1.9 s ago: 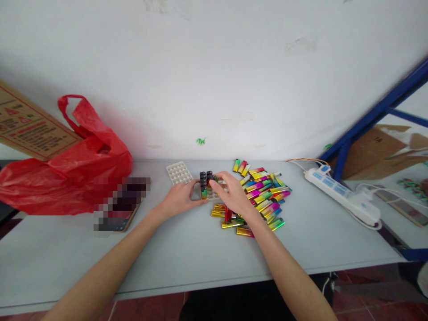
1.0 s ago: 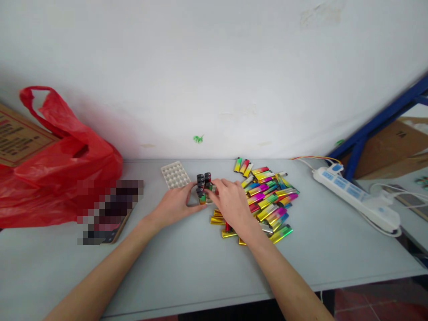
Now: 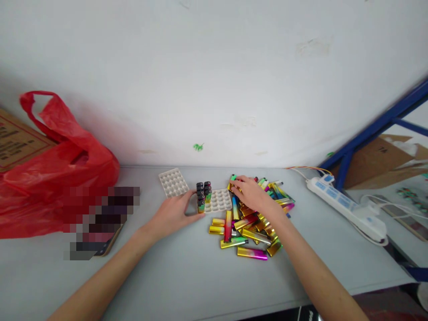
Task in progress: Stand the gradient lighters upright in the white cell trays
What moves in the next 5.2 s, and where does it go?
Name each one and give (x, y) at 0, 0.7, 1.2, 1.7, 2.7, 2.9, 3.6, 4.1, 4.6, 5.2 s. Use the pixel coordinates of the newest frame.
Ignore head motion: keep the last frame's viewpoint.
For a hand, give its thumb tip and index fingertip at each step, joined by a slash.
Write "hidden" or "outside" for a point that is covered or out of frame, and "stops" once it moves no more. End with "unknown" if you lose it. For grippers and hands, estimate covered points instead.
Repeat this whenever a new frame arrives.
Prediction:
green-gold gradient lighter: (231, 183) (232, 181) (231, 182) (227, 195) (232, 201) (228, 199) (211, 203) stops
red-gold gradient lighter: (228, 226) (228, 226) (228, 226) (228, 226) (228, 226) (228, 226) (228, 226) (228, 226) (227, 230) (229, 190)
right hand: (233, 186)/(228, 184) (231, 183)/(229, 172) (233, 176)/(232, 166) (218, 194)/(214, 198) (220, 197)/(225, 207) (217, 194)/(224, 205) (209, 204)/(209, 203) (230, 215)/(228, 213) (225, 235)/(223, 232) (220, 189)/(224, 198)

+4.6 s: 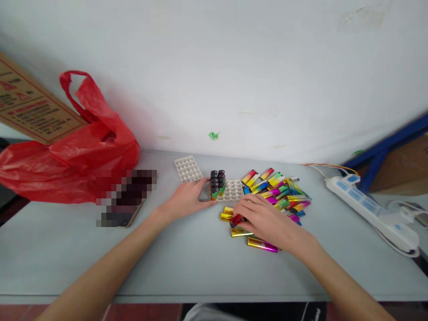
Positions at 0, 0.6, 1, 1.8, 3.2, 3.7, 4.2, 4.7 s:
red-gold gradient lighter: (237, 218) (244, 179) (247, 194) (247, 195) (225, 194) (222, 192) stops
right hand: (236, 223)/(234, 219) (235, 177)/(237, 187) (232, 188)/(245, 205) (233, 188)/(243, 204) (217, 197)/(221, 197) (221, 194)/(232, 201) (241, 182)/(244, 174) (244, 181)/(244, 172)

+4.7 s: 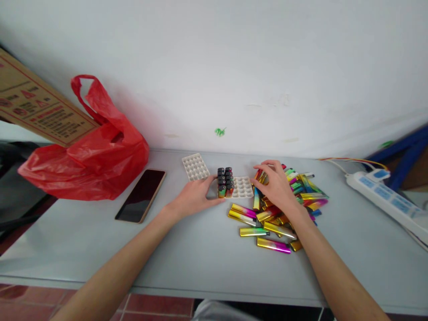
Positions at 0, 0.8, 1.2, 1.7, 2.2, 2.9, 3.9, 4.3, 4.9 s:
red-gold gradient lighter: (259, 175) (267, 173) (262, 175) (263, 187) (262, 188) (245, 179) (237, 170) stops
silver-gold gradient lighter: (242, 218) (242, 218) (242, 218) (242, 218) (242, 218) (242, 218) (242, 218) (238, 214) (245, 197)
left hand: (224, 198)/(218, 180) (224, 198)/(218, 180) (224, 199)/(216, 186) (223, 198)/(214, 188) (223, 198)/(215, 188) (226, 200)/(215, 188) (225, 198)/(215, 188) (225, 195)/(216, 183) (224, 193)/(217, 181)
right hand: (253, 178)/(253, 168) (258, 169)/(259, 175) (254, 169)/(255, 183) (249, 181)/(258, 196) (248, 182)/(256, 196) (242, 177)/(249, 188) (245, 225)/(246, 222) (246, 221)/(245, 215) (251, 199)/(251, 194)

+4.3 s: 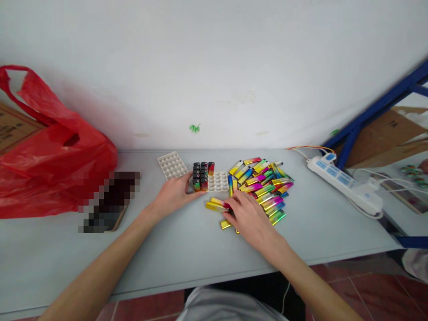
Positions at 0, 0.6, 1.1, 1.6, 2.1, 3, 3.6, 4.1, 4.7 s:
silver-gold gradient lighter: (217, 207) (221, 190) (231, 165) (238, 172) (239, 173) (217, 173) (212, 170) stops
magenta-gold gradient lighter: (221, 202) (221, 202) (221, 202) (221, 202) (221, 202) (221, 202) (221, 202) (218, 196) (228, 180)
right hand: (226, 212)/(225, 206) (227, 191)/(228, 186) (221, 160)/(228, 170) (228, 170)/(238, 180) (228, 171)/(237, 181) (217, 174)/(215, 175) (216, 201)/(220, 198) (218, 199)/(217, 195) (225, 169)/(222, 181)

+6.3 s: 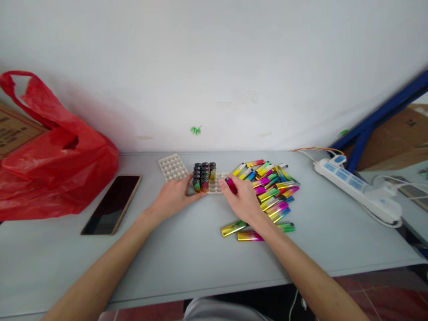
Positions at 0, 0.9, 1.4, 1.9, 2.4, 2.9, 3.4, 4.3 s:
magenta-gold gradient lighter: (231, 185) (214, 179) (210, 177) stops
green-gold gradient lighter: (235, 228) (235, 228) (235, 228) (234, 223) (234, 184) (231, 188) (233, 187) (221, 186)
right hand: (217, 181)/(225, 191) (213, 181)/(210, 179) (225, 199)/(224, 196) (242, 226)/(238, 222) (227, 172)/(225, 175) (225, 172)/(233, 196) (228, 172)/(233, 197) (216, 181)/(218, 182)

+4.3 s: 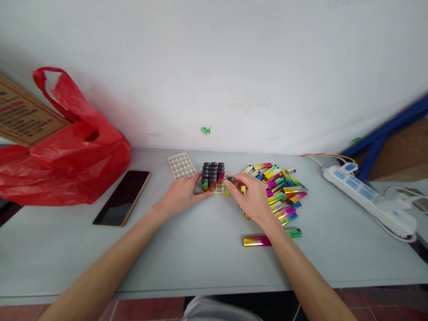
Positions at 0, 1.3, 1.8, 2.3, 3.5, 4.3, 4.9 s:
green-gold gradient lighter: (229, 186) (220, 181) (220, 181) (220, 181) (220, 181) (220, 181) hidden
magenta-gold gradient lighter: (257, 241) (257, 227) (242, 173) hidden (236, 183) (223, 185) (219, 184)
right hand: (225, 180)/(226, 182) (259, 235)/(255, 226) (239, 162)/(235, 173) unknown

